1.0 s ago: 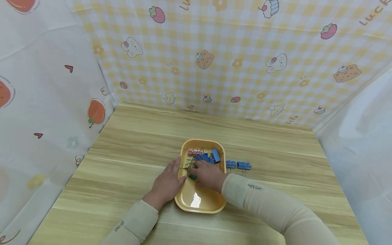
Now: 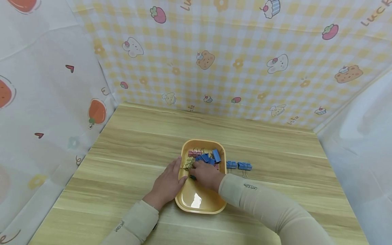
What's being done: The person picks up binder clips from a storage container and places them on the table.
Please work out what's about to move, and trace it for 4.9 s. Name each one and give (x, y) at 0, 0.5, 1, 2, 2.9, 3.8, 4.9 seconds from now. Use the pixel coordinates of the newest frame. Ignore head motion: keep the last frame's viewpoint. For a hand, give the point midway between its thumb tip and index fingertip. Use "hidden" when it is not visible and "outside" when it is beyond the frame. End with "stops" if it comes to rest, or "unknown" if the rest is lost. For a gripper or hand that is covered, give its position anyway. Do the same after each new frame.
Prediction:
teal binder clip: (194, 177) (194, 178) (196, 181) (201, 171) (217, 158) (234, 154) (256, 159)
right hand: (190, 179) (191, 181) (193, 185) (196, 175) (212, 160) (229, 156) (251, 161)

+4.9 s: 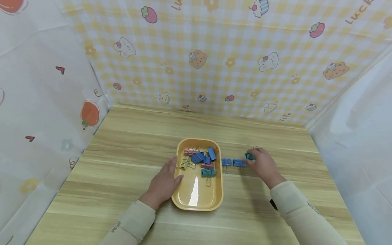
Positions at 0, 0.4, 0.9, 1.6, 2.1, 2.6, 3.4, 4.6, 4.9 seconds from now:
teal binder clip: (250, 156) (254, 161) (254, 165) (253, 168) (252, 170) (252, 170) (252, 170) hidden hidden
right hand: (245, 157) (248, 162) (249, 167) (249, 171) (248, 173) (248, 173) (248, 172) (246, 157) (241, 153)

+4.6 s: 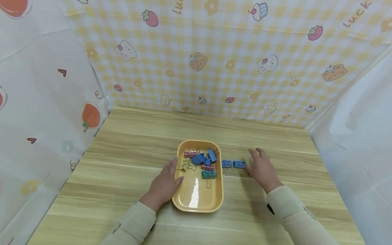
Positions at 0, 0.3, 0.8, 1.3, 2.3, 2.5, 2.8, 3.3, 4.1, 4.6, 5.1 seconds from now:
right hand: (246, 158) (241, 154) (233, 150) (224, 150) (205, 155) (201, 158) (195, 161) (189, 168) (184, 171) stops

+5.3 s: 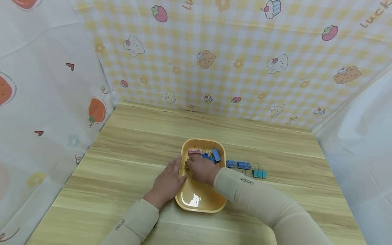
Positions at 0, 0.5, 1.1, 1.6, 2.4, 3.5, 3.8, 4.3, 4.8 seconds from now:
yellow binder clip: (187, 165) (187, 164) (186, 165) (187, 166) (189, 169) (202, 152) (208, 147) (223, 145) (235, 144)
right hand: (186, 171) (187, 172) (184, 172) (185, 173) (186, 173) (198, 155) (205, 150) (219, 147) (232, 147)

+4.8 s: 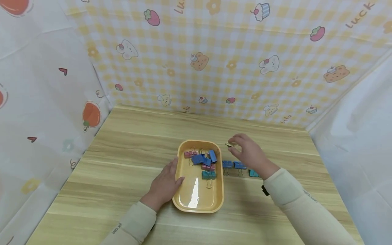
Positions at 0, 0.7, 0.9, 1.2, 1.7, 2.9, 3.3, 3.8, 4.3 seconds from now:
yellow binder clip: (230, 144) (247, 145) (251, 146) (256, 148) (262, 153) (266, 162) (267, 164) stops
right hand: (227, 147) (245, 148) (249, 149) (254, 150) (260, 155) (263, 164) (265, 166) stops

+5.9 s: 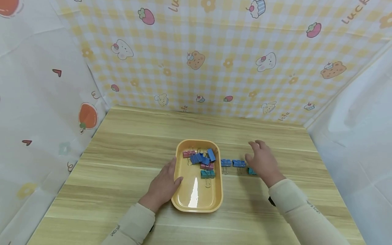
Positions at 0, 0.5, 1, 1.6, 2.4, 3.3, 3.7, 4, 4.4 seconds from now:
right hand: (247, 149) (232, 153) (216, 162) (202, 174) (198, 181) stops

